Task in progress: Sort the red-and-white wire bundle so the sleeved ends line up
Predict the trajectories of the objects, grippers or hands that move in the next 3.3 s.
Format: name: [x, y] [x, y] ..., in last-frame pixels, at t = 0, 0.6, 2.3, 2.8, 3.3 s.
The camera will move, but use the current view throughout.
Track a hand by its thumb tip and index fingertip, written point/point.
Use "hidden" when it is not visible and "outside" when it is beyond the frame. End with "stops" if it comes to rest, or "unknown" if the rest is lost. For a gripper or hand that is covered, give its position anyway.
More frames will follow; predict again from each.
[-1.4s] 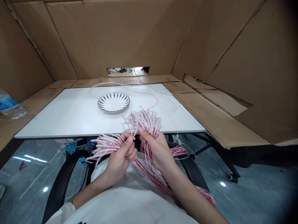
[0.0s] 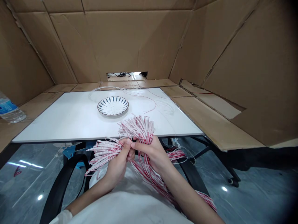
red-and-white wire bundle with sleeved ends: [141, 141] [141, 140] [146, 137] [143, 139] [142, 139]
right hand: [131, 143]/[134, 142] [131, 144]/[130, 136] [139, 130]/[143, 138] [133, 135]/[138, 142] [135, 135]/[135, 142]

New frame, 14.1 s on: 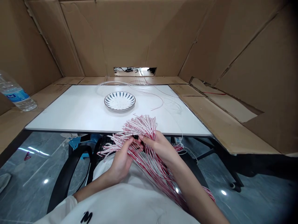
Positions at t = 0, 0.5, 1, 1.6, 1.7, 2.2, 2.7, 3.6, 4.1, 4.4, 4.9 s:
red-and-white wire bundle with sleeved ends: [142, 136] [141, 138] [141, 136] [140, 137] [140, 138] [143, 134] [148, 133] [158, 131] [141, 135] [145, 131] [148, 132]
left hand: [134, 138]/[136, 139] [138, 141]/[139, 145] [142, 145]/[143, 155] [144, 145]/[142, 158] [145, 146]/[143, 154] [139, 142]/[140, 140] [135, 140]/[137, 142] [129, 134]/[128, 136] [134, 134]/[136, 133] [139, 144]/[141, 140] [143, 155]/[143, 154]
right hand: [137, 136]/[140, 140] [136, 144]/[139, 144] [137, 139]/[140, 144] [135, 143]/[135, 139] [135, 143]/[135, 140] [138, 136]/[139, 135] [143, 130]/[144, 138] [151, 125]/[158, 134] [133, 139]/[136, 133] [138, 131]/[140, 137] [140, 132]/[143, 135]

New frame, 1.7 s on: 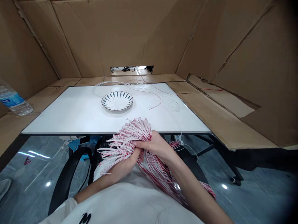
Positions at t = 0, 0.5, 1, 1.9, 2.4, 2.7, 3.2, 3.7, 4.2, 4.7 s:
red-and-white wire bundle with sleeved ends: [138, 138] [141, 134] [146, 133] [156, 130] [139, 135] [143, 131] [146, 132] [139, 137] stops
left hand: [144, 146]/[142, 154] [138, 142]/[139, 140] [133, 140]/[135, 142] [127, 134]/[127, 137] [132, 134]/[134, 133] [138, 144]/[139, 140] [141, 156]/[142, 154] [139, 153]/[145, 164] [139, 157]/[142, 166] [139, 158]/[142, 167]
right hand: [133, 143]/[134, 140] [136, 137]/[138, 135] [141, 130]/[143, 137] [149, 125]/[157, 133] [131, 139]/[134, 133] [136, 131]/[138, 137] [138, 132]/[141, 135] [131, 141]/[135, 143] [130, 143]/[133, 143] [132, 146]/[136, 148]

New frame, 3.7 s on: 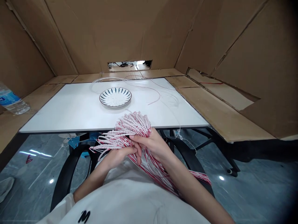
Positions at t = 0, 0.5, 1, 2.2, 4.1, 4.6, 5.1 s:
left hand: [138, 148]/[144, 158] [138, 152]/[142, 160] [138, 153]/[141, 161] [134, 156]/[140, 161] [137, 150]/[144, 153] [138, 146]/[145, 146] [137, 146]/[142, 148]

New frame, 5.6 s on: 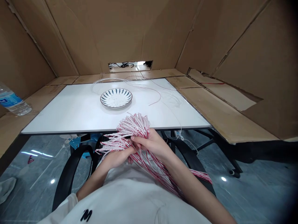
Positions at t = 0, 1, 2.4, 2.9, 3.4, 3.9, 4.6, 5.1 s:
red-and-white wire bundle with sleeved ends: [138, 134] [139, 132] [155, 123] [150, 123] [144, 130] [144, 130] [147, 129] [147, 127]
left hand: [135, 147]/[135, 156] [136, 141]/[140, 139] unknown
right hand: [131, 138]/[139, 144] [131, 136]/[130, 130] [152, 117]/[156, 122] [144, 121]/[152, 132] [135, 139]/[135, 136] [133, 139]/[136, 136] [135, 138]/[138, 138] [138, 129]/[142, 136]

